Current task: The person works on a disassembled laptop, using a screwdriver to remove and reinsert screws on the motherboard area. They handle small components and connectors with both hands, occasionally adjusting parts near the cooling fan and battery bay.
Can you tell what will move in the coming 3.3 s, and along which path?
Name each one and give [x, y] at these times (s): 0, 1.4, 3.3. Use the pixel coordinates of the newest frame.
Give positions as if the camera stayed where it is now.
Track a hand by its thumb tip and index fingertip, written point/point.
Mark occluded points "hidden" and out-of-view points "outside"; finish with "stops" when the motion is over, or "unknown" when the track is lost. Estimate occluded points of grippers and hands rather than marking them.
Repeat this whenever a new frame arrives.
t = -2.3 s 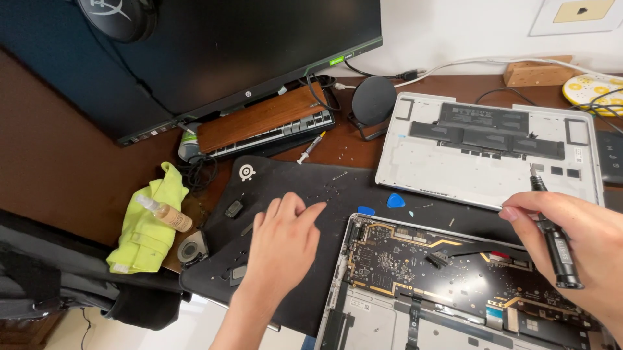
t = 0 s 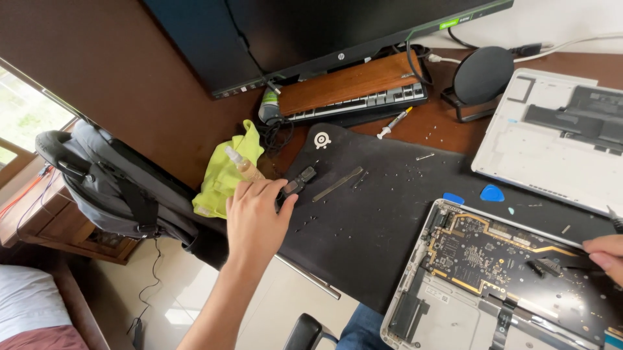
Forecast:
black precision screwdriver: [617, 221] [619, 230] outside
laptop cooling fan: hidden [266, 208] outside
small black speaker module: [290, 189] [292, 174] [292, 174]
left hand: [292, 198]/[283, 184] [270, 223]/[262, 181] outside
right hand: [596, 253]/[585, 244] [594, 257]/[580, 245] outside

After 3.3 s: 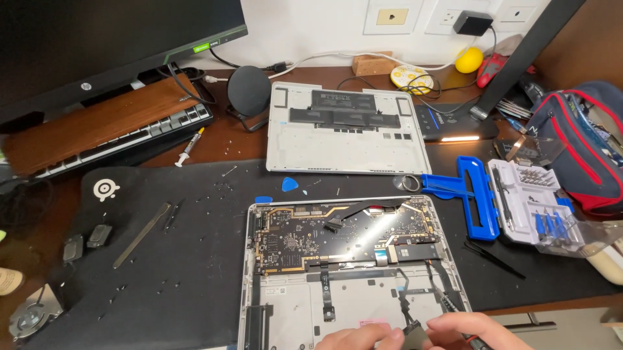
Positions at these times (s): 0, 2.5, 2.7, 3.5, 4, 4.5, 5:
black precision screwdriver: [461, 324] [448, 308] [446, 322] outside [340, 324] [323, 335] [318, 341]
laptop cooling fan: [414, 336] [395, 337] outside [373, 346] [293, 324] [280, 329] [275, 337]
right hand: outside/[429, 325] [417, 346]/[414, 318] outside/[429, 321] outside [306, 343]/[301, 315] outside/[290, 321] outside/[288, 329]

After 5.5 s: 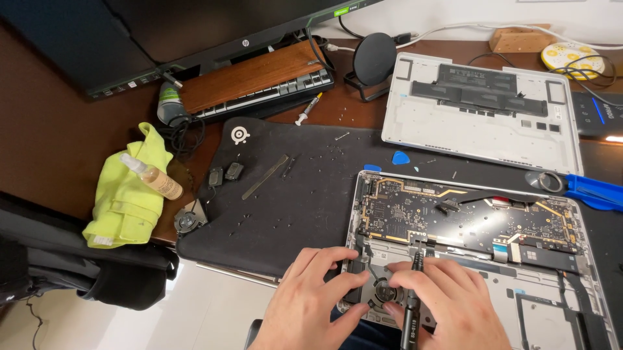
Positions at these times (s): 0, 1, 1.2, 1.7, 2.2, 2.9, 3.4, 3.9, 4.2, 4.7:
left hand: [363, 303]/[365, 279] [353, 228]/[353, 239] [355, 229]/[350, 244] [356, 228]/[350, 242] [354, 226]/[347, 243] [355, 227]/[351, 244] [356, 227]/[352, 245] [362, 230]/[353, 232] [365, 233]/[356, 229] [357, 235]/[357, 235]

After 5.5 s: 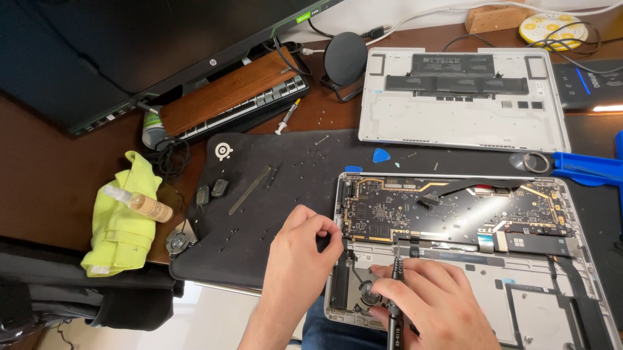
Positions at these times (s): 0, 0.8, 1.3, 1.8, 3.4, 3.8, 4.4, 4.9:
black precision screwdriver: [395, 309] [396, 310] [396, 310] [397, 310] [522, 286] outside outside outside
laptop cooling fan: [180, 240] [180, 240] [180, 240] [180, 240] [171, 241] [192, 236] [520, 295] [543, 287]
left hand: [334, 236]/[336, 241] [334, 249]/[336, 233] [337, 251]/[343, 230] [340, 257]/[351, 238] [190, 241]/[160, 223] [243, 242]/[216, 203] [495, 312]/[541, 251] [563, 319]/[570, 239]
right hand: [375, 305]/[379, 295] [374, 306]/[380, 295] [374, 307]/[379, 295] [373, 308]/[380, 296] [486, 286]/[492, 253] [590, 267]/[597, 244] outside/[613, 262] [558, 297]/[570, 279]

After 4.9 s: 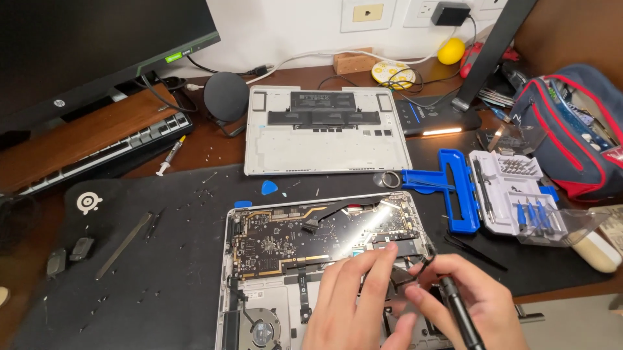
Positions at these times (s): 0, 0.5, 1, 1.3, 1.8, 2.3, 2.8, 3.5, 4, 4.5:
black precision screwdriver: [455, 304] [486, 308] [480, 310] [477, 318] [497, 300] [495, 300] [492, 300] [460, 307] [462, 289] [446, 267]
laptop cooling fan: [394, 289] [408, 305] [410, 315] [407, 325] [402, 319] [404, 315] stops
left hand: [404, 315]/[396, 247] [390, 315]/[394, 283] [405, 333]/[400, 289] [416, 349]/[402, 299] [404, 345]/[398, 293] [407, 339]/[401, 292] [412, 342]/[403, 295] [415, 336]/[409, 295] [400, 331]/[396, 297] [379, 258]/[383, 247]
right hand: [413, 292]/[419, 275] [437, 292]/[437, 276] [430, 304]/[434, 281] [430, 313]/[430, 290] [457, 280]/[453, 268] [457, 281]/[451, 269] [457, 284]/[449, 271] [424, 311]/[432, 292] [429, 290]/[431, 272] [416, 266]/[421, 253]

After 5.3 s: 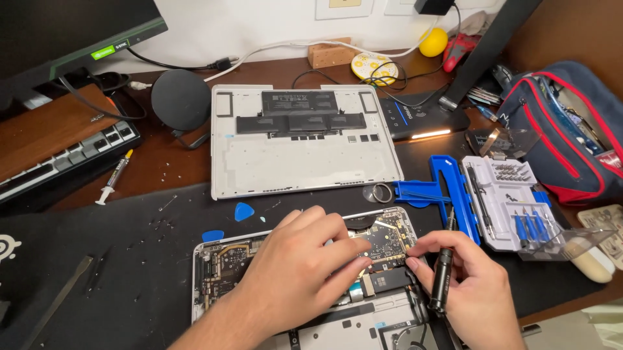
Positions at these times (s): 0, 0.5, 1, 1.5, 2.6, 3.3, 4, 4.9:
black precision screwdriver: [443, 266] [448, 272] [448, 272] [438, 271] [537, 277] [484, 317] [475, 310] [465, 311]
left hand: [367, 259]/[364, 252] [367, 262]/[362, 256] [367, 263]/[360, 258] [366, 267]/[361, 261] [364, 288]/[355, 280] [366, 291]/[359, 283] [364, 292]/[357, 284] [363, 287]/[350, 286]
right hand: [412, 262]/[417, 248] [415, 263]/[421, 251] [417, 264]/[419, 251] [404, 269]/[412, 255] [581, 267]/[482, 234] [469, 288]/[431, 278] [460, 285]/[430, 269] [442, 283]/[419, 265]

